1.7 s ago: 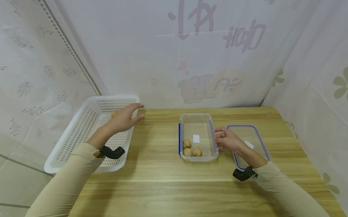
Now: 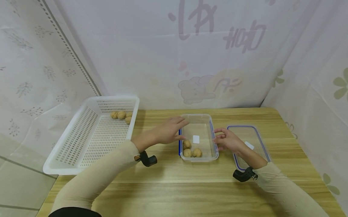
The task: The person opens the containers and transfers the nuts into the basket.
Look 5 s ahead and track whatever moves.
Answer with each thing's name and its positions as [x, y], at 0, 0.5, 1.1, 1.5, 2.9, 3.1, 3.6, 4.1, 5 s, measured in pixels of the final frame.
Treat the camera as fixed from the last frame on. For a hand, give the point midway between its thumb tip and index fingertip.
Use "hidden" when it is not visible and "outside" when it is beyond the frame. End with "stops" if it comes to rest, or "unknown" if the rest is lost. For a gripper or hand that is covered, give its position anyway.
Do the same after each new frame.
light brown walnut: [197, 153] [197, 153] [197, 153] [197, 153] [201, 150] [201, 146] [200, 133] [194, 121] [162, 103]
left hand: [184, 131] [190, 135] [196, 145] [195, 149] [199, 151] [200, 147] [199, 135] [193, 122] [162, 103]

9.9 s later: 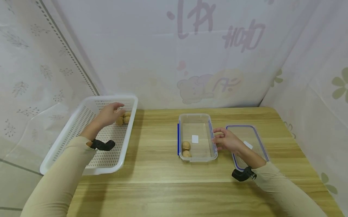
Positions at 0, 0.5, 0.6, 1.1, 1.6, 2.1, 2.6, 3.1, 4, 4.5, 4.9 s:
left hand: [119, 108] [130, 108] [132, 108] [144, 110] [161, 114] [180, 123] [190, 132] [193, 142] [185, 144] [183, 147] [183, 146]

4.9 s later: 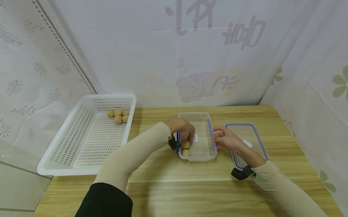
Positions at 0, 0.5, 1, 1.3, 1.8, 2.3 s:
light brown walnut: [186, 144] [191, 140] [194, 131] [193, 129] [188, 123] [178, 116]
left hand: [182, 145] [188, 140] [192, 132] [191, 130] [186, 124] [176, 118]

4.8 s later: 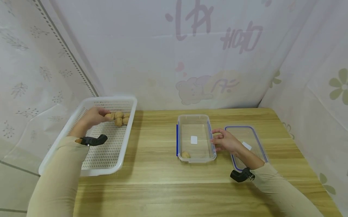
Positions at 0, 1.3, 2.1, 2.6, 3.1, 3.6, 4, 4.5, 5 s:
left hand: [105, 116] [105, 122] [105, 121] [101, 117] [103, 108] [113, 102] [130, 103] [145, 108] [162, 114]

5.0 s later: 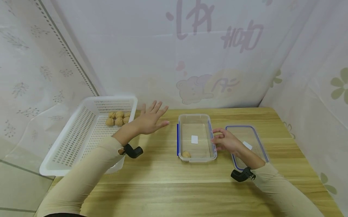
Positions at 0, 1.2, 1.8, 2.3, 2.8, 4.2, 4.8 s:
light brown walnut: [186, 155] [186, 155] [186, 155] [186, 155] [187, 154] [195, 148] [196, 142]
left hand: [163, 114] [193, 132] [191, 150] [185, 154] [183, 156] [191, 148] [195, 143]

